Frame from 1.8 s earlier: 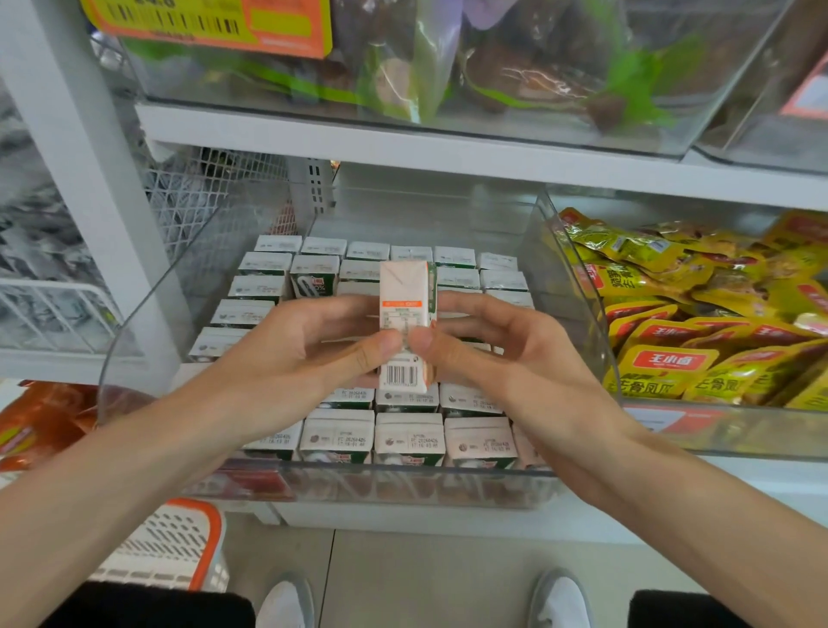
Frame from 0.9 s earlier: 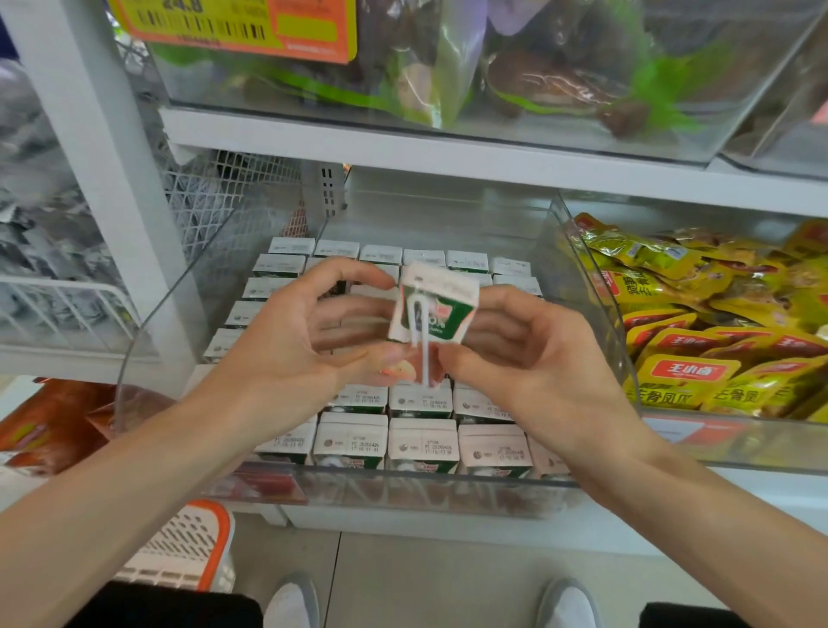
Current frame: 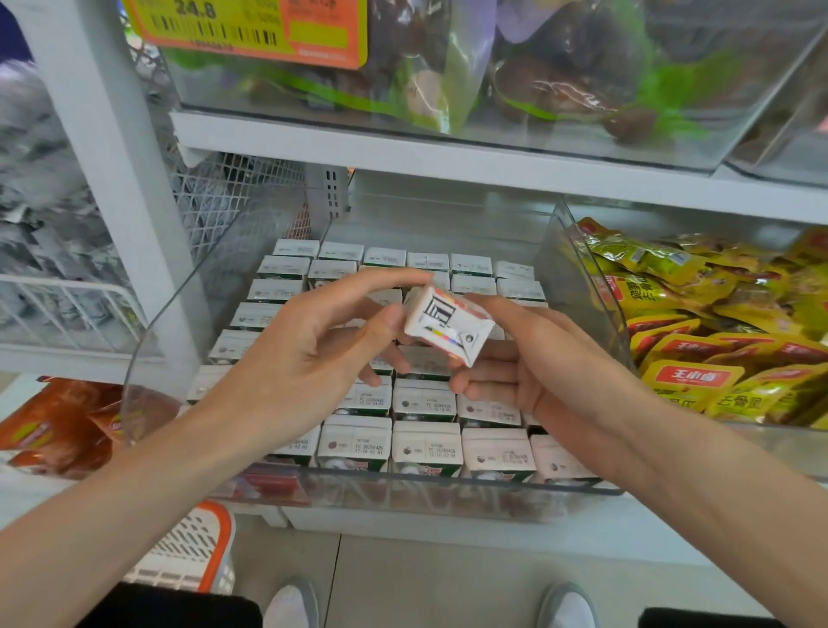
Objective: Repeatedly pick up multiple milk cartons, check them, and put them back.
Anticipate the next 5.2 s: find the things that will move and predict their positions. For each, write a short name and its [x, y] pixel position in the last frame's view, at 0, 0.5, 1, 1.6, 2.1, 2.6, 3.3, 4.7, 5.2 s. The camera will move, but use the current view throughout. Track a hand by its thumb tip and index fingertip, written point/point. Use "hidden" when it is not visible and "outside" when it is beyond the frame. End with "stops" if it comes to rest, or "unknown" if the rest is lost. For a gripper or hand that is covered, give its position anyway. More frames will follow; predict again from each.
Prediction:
apple juice carton with straw: [446, 325] [442, 300] [404, 312] [338, 255] [316, 290] [327, 292] stops
apple juice carton with straw: hidden hidden hidden hidden hidden [377, 299] [389, 267] [431, 321] [425, 326]
left hand: [402, 313]/[434, 272] [397, 303]/[425, 259] [390, 346]/[397, 291] [335, 351]/[336, 335] [329, 348]/[333, 333] [334, 348]/[336, 334] [343, 330]/[346, 293] [416, 324]/[440, 320] [403, 344]/[406, 308]
right hand: [466, 299]/[438, 315] [455, 302]/[427, 321] [418, 343]/[436, 298] [354, 262]/[359, 221] [334, 301]/[329, 275] [387, 311]/[384, 288] [420, 262]/[419, 228] [465, 317]/[448, 320] [469, 333]/[459, 335]

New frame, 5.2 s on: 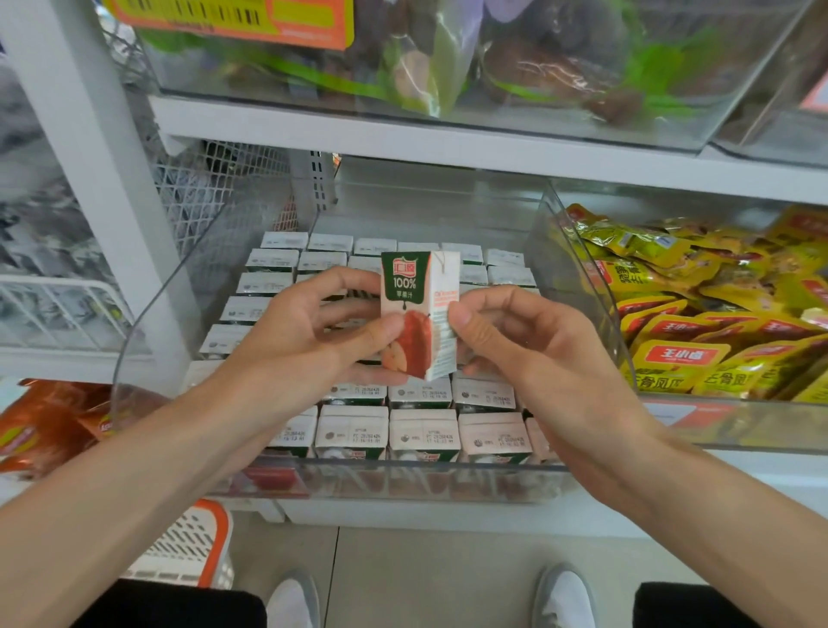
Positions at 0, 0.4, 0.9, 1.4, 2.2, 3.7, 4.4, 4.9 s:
apple juice carton with straw: [419, 313] [427, 306] [413, 317] [426, 309] [432, 305] [417, 294] [396, 299] [379, 257]
left hand: [397, 333]/[399, 296] [386, 307]/[403, 291] [412, 315]/[435, 292] [404, 332]/[407, 297] [402, 291]/[420, 301] [409, 340]/[409, 272] [410, 333]/[390, 290] [311, 324]/[315, 280]
right hand: [463, 319]/[453, 321] [458, 315]/[456, 305] [434, 328]/[426, 316] [443, 314]/[442, 310] [459, 291]/[440, 289] [435, 330]/[436, 283] [396, 337]/[408, 258] [400, 256]/[397, 212]

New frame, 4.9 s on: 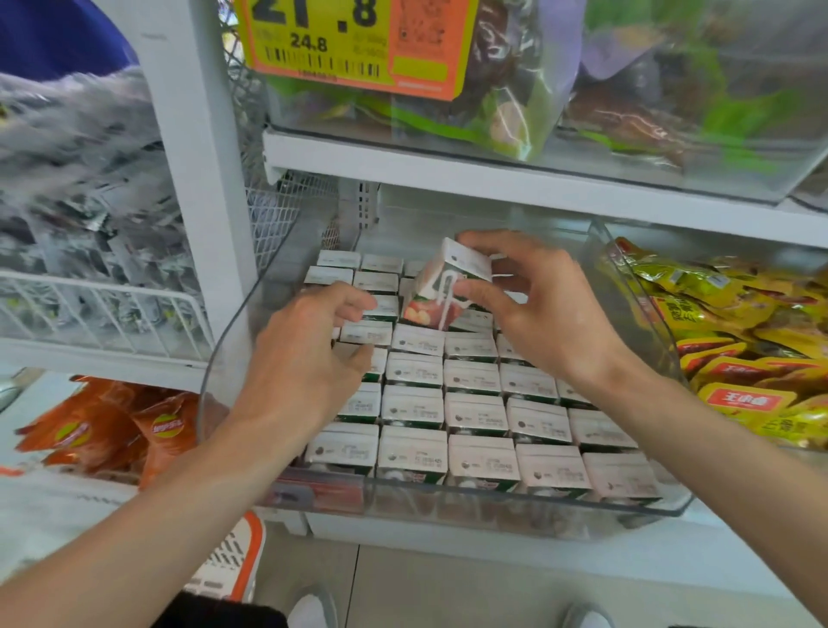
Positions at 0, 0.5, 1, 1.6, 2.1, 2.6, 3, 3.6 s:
apple juice carton with straw: [445, 285] [419, 313] [425, 313] [425, 313] [425, 313] [425, 313] hidden hidden
orange juice carton: [472, 321] [471, 322] [470, 323] [486, 296] [504, 336] [518, 342] [521, 334] [507, 332]
left hand: [369, 344]/[376, 302] [384, 338]/[402, 325] [393, 342]/[414, 326] [428, 336]/[436, 280] [499, 345]/[510, 312] [484, 353]/[507, 337] [502, 383]/[495, 313] [481, 327]/[490, 303]
right hand: [460, 284]/[458, 241] [440, 322]/[422, 301] [473, 328]/[473, 308] [500, 294]/[505, 271] [534, 334]/[533, 298] [543, 345]/[539, 342] [515, 381]/[528, 328] [520, 356]/[505, 351]

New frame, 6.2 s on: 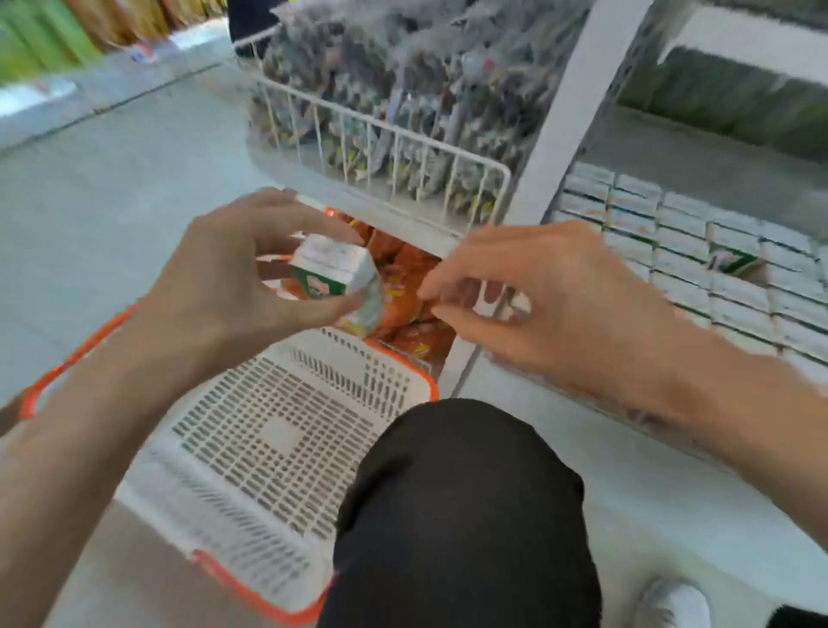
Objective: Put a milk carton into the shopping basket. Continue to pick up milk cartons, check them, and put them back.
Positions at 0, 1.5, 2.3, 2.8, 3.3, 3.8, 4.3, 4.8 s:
apple juice carton with straw: [792, 281] [792, 281] [792, 281] [810, 273] outside outside outside outside
left hand: [360, 302]/[354, 233] [764, 226]/[776, 204] [756, 281]/[779, 262] [774, 276]/[785, 251] outside outside outside outside/[797, 259]
right hand: [442, 306]/[425, 298] [730, 289]/[715, 268] outside outside outside outside outside outside

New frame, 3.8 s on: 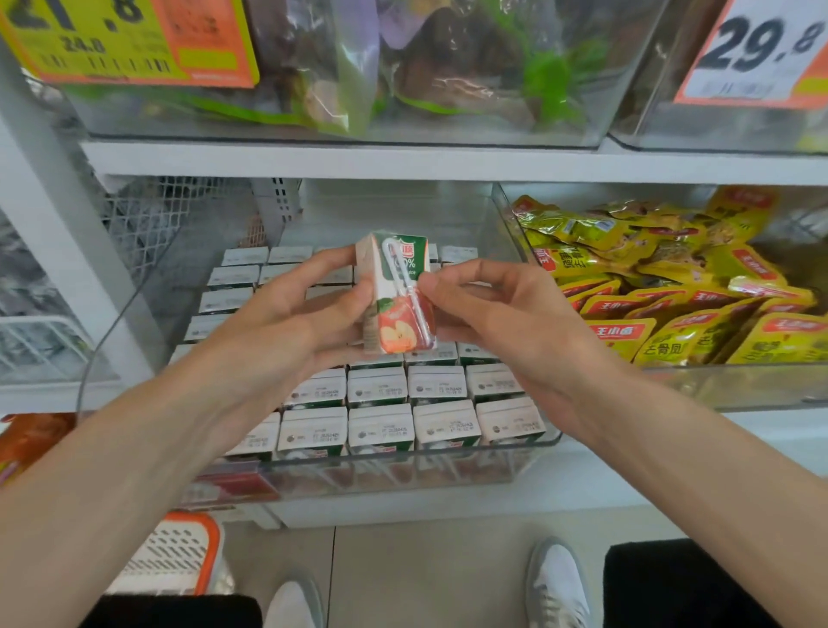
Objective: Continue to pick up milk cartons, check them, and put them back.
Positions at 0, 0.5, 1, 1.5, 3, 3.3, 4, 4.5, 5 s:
apple juice carton with straw: [396, 293] [392, 288] [379, 300] [380, 299] [400, 308] [397, 289] [425, 307] [414, 283] [403, 291]
left hand: [373, 296]/[382, 254] [366, 308]/[378, 244] [378, 316]/[367, 293] [365, 306]/[367, 282] [392, 343]/[376, 290] [383, 314]/[374, 269] [388, 291]/[404, 255] [415, 350]/[405, 271] [393, 322]/[392, 266]
right hand: [429, 286]/[427, 293] [435, 282]/[429, 289] [416, 298]/[398, 303] [407, 303]/[414, 297] [411, 345]/[414, 293] [415, 305]/[412, 267] [435, 269]/[389, 294] [397, 325]/[418, 253] [402, 307]/[405, 253]

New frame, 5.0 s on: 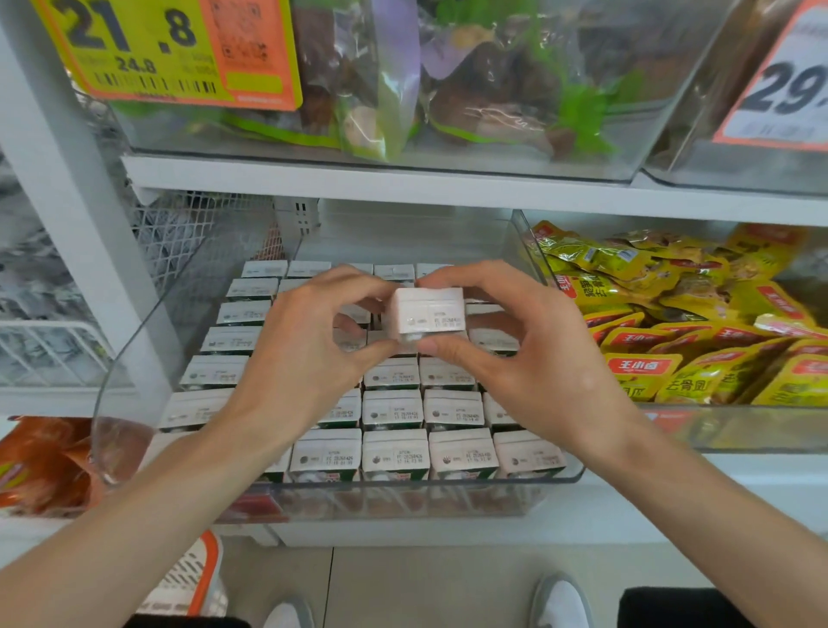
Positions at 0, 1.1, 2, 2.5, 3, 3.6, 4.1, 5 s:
apple juice carton with straw: hidden hidden [493, 316] [489, 316] [487, 303] [373, 305] [381, 332] [396, 307]
left hand: [413, 345]/[415, 288] [398, 341]/[402, 314] [495, 322]/[489, 296] [493, 319]/[488, 295] [491, 315]/[490, 294] [368, 250]/[378, 254] [370, 281]/[391, 304] [363, 301]/[398, 293]
right hand: [425, 332]/[430, 277] [470, 307]/[447, 289] [513, 406]/[483, 389] [515, 400]/[483, 387] [500, 381]/[474, 365] [453, 368]/[462, 343] [386, 349]/[396, 328] [430, 320]/[421, 324]

